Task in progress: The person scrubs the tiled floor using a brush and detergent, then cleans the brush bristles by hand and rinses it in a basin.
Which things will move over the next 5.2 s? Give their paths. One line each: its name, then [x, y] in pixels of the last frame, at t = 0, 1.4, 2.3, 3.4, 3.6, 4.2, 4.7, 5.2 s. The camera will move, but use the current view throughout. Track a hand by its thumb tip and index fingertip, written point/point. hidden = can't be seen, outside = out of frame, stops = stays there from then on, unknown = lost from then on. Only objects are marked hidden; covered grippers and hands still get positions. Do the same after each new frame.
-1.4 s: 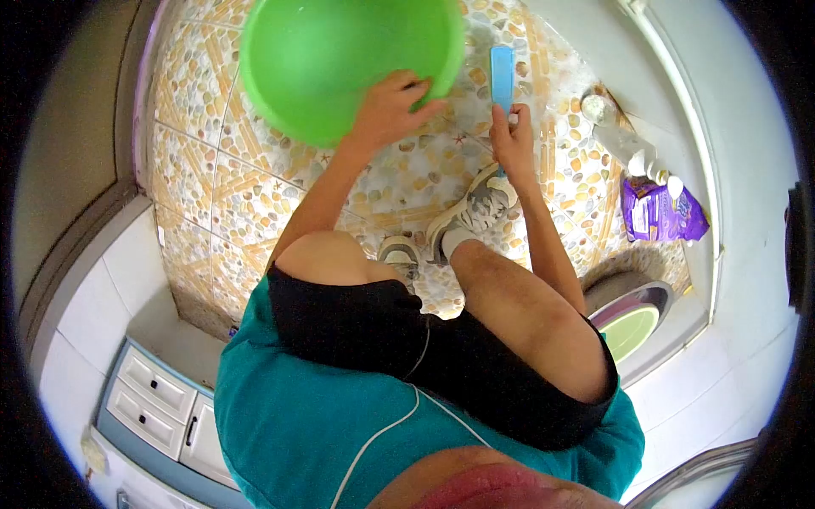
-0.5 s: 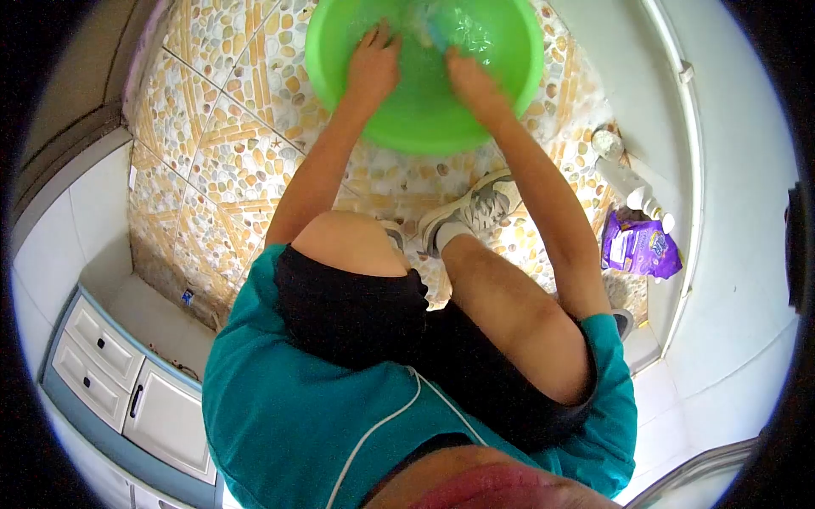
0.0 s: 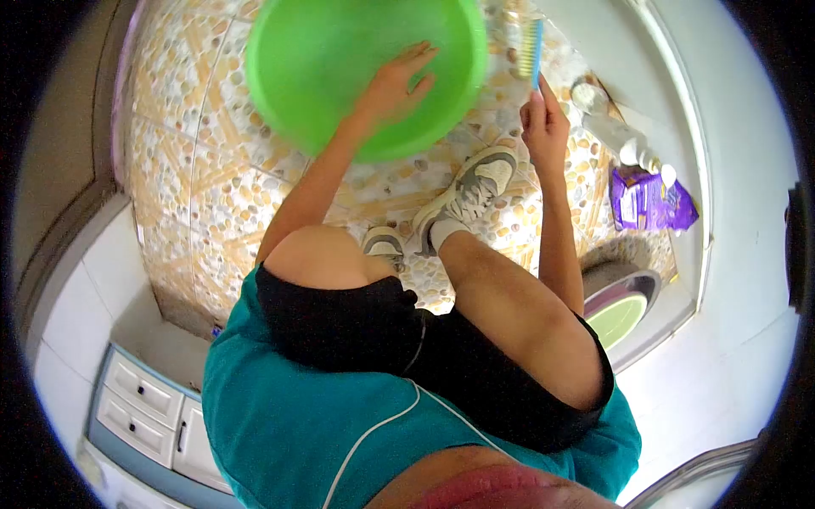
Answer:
blue scrub brush: [535, 70] [535, 100] [537, 90] [496, 48] [446, 74] [550, 62] [556, 90] [567, 128]
bright green plastic basin: [365, 69] [312, 11] stops
left hand: [428, 80]/[428, 56] [458, 79]/[471, 56] [482, 86]/[499, 66] [411, 61]/[433, 36] [406, 57]/[427, 31] [404, 60]/[425, 38] [412, 59]/[433, 36] [482, 85]/[501, 68]
right hand: [535, 96]/[534, 78] [542, 116]/[540, 131] [548, 111]/[549, 120] [493, 71]/[505, 78] [465, 86]/[480, 90] [546, 73]/[553, 89] [556, 95]/[553, 114] [572, 135]/[561, 150]

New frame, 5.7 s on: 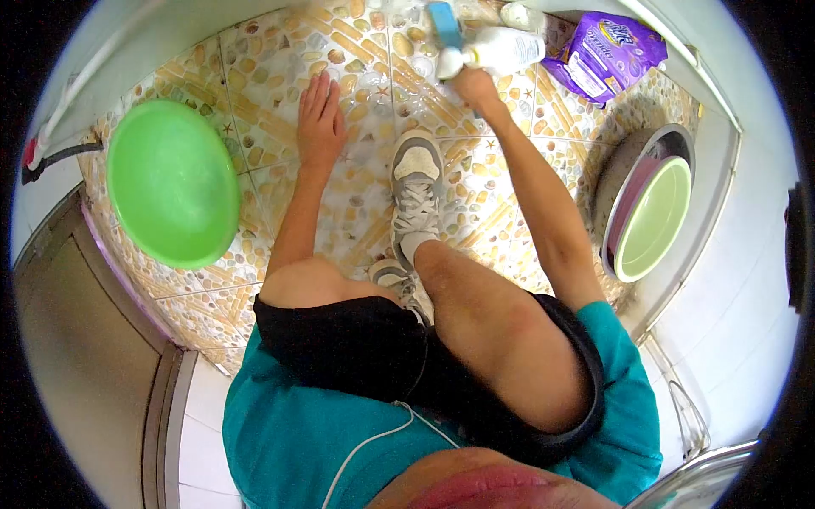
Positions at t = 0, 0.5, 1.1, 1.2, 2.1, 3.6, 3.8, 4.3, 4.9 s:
blue scrub brush: [448, 37] [422, 65] [413, 91] [413, 91] [413, 91] [456, 54] [430, 33] [463, 47] [462, 75]
white pump bottle: [502, 51] [502, 51] [504, 39] [498, 36] [562, 65] [537, 80] [537, 80] [537, 80] [565, 65]
left hand: [337, 104]/[337, 82] [338, 105]/[340, 82] [340, 101]/[341, 79] [354, 95]/[354, 75] [425, 75]/[419, 51] [378, 78]/[370, 51] [383, 75]/[374, 48] [437, 65]/[434, 55] [452, 85]/[453, 79]
right hand: [445, 75]/[453, 79] [423, 90]/[438, 92] [467, 37]/[474, 18] [468, 37]/[473, 20] [543, 74]/[580, 66] [460, 98]/[467, 64] [447, 72]/[437, 43] [471, 70]/[475, 53] [531, 74]/[558, 66]

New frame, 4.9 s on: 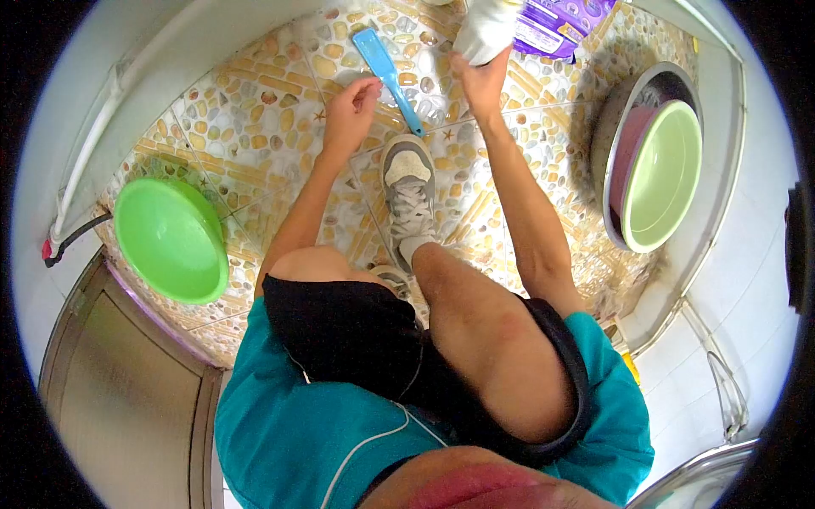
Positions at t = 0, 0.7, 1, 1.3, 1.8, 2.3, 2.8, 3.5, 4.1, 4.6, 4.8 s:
blue scrub brush: [387, 76] [387, 76] [382, 67] [383, 80] [383, 80] [377, 70] [354, 75] [368, 94] [375, 117] [371, 59] [362, 56]
white pump bottle: [488, 28] [472, 20] [431, 30] [431, 30] [475, 52] [477, 75] stops
left hand: [375, 91]/[378, 83] [358, 95]/[363, 90] [340, 98]/[344, 92] [335, 98]/[340, 93] [348, 98]/[354, 92] [329, 100]/[331, 90] [321, 102]/[315, 83] [303, 103]/[301, 78] [310, 117]/[306, 95] [298, 140]/[290, 119] [294, 149]/[287, 128]
right hand: [456, 51]/[485, 32] [468, 41]/[500, 44] [385, 97]/[402, 78] [393, 55]/[431, 59] [453, 82]/[509, 61] [385, 106]/[388, 73] [379, 90]/[360, 69] [400, 110]/[370, 84] [410, 130]/[368, 116] [406, 96]/[368, 81] [405, 81]/[368, 65]

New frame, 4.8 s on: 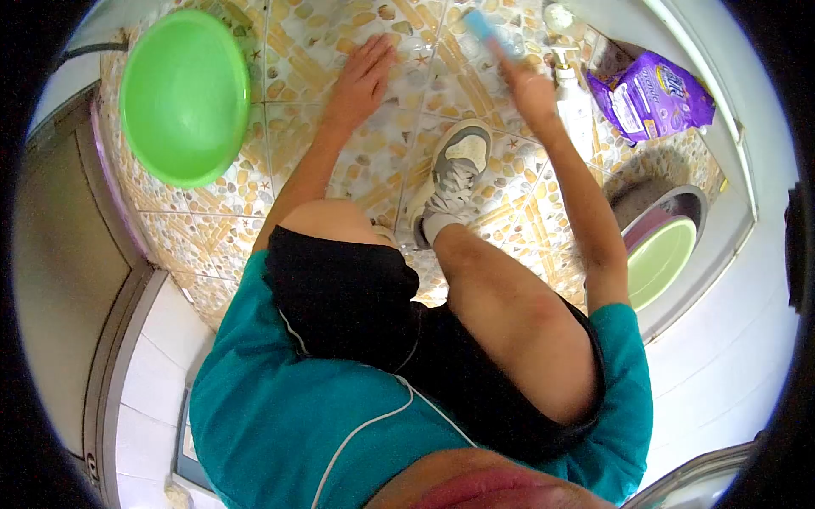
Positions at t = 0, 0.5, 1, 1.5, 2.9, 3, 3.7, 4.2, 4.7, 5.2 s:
blue scrub brush: [488, 36] [440, 93] [459, 30] [415, 113] [471, 121] [462, 131] [500, 121] [448, 166] [414, 179] [417, 105]
left hand: [384, 74]/[393, 52] [377, 74]/[387, 54] [369, 86]/[370, 61] [364, 91]/[363, 83] [362, 96]/[364, 74] [362, 93]/[364, 72] [421, 133]/[426, 113] [413, 131]/[421, 112] [381, 140]/[390, 118] [336, 145]/[349, 125]
right hand: [513, 81]/[495, 47] [473, 120]/[446, 102] [487, 67]/[461, 33] [449, 118]/[416, 106] [483, 143]/[489, 129] [467, 150]/[475, 155] [502, 142]/[498, 149] [458, 177]/[464, 168] [430, 183]/[444, 190] [419, 136]/[434, 144]

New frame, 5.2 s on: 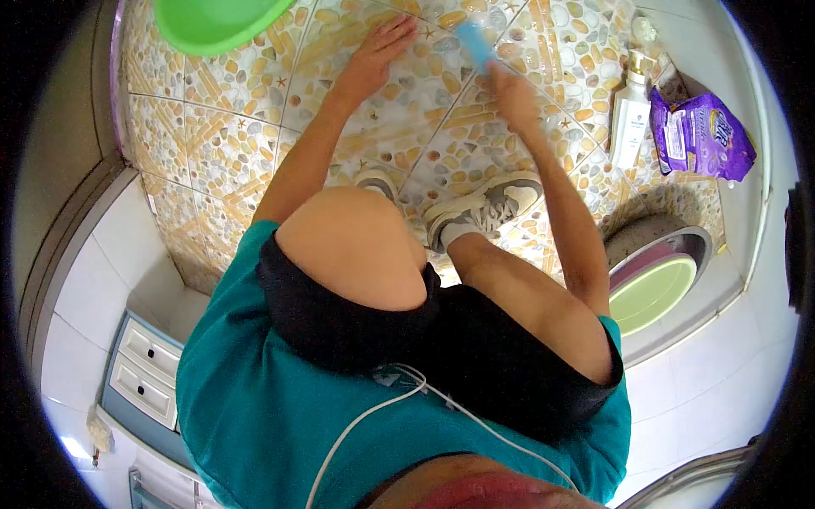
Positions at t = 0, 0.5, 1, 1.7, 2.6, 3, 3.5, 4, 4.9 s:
blue scrub brush: [480, 52] [475, 44] [448, 47] [384, 71] [464, 50] [480, 63] [500, 71] [488, 105] [528, 146]
left hand: [386, 54]/[413, 36] [377, 59]/[400, 39] [371, 62]/[393, 36] [333, 94]/[338, 65] [443, 69]/[462, 47] [458, 88]/[478, 67] [487, 88]/[509, 70] [470, 116]/[497, 101] [514, 152]/[538, 151]
right hand: [477, 79]/[485, 96] [469, 67]/[478, 97] [446, 63]/[463, 92] [386, 85]/[409, 94] [461, 70]/[460, 96] [472, 81]/[459, 104] [495, 87]/[479, 109] [481, 115]/[463, 131] [516, 147]/[499, 151]

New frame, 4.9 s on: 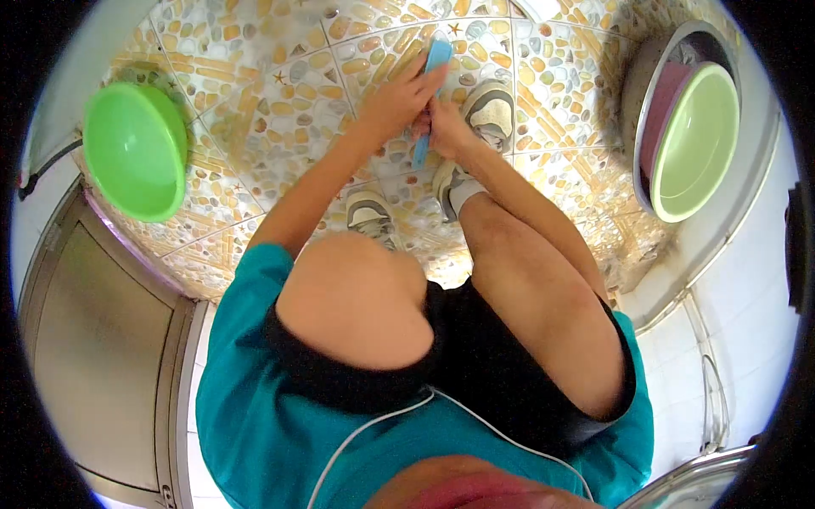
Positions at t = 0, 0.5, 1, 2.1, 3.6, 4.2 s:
blue scrub brush: [433, 81] [441, 87] [442, 119] [406, 62] [484, 28] [480, 25]
white pump bottle: [541, 6] [541, 6] [541, 6] [541, 6] [541, 6] outside
left hand: [423, 98]/[441, 78] [430, 100]/[448, 80] [434, 124]/[453, 106] [392, 77]/[406, 54] outside outside
right hand: [428, 91]/[415, 108] [432, 97]/[423, 113] [436, 118]/[429, 135] [409, 67]/[416, 93] [497, 44]/[487, 57] [480, 47]/[482, 59]

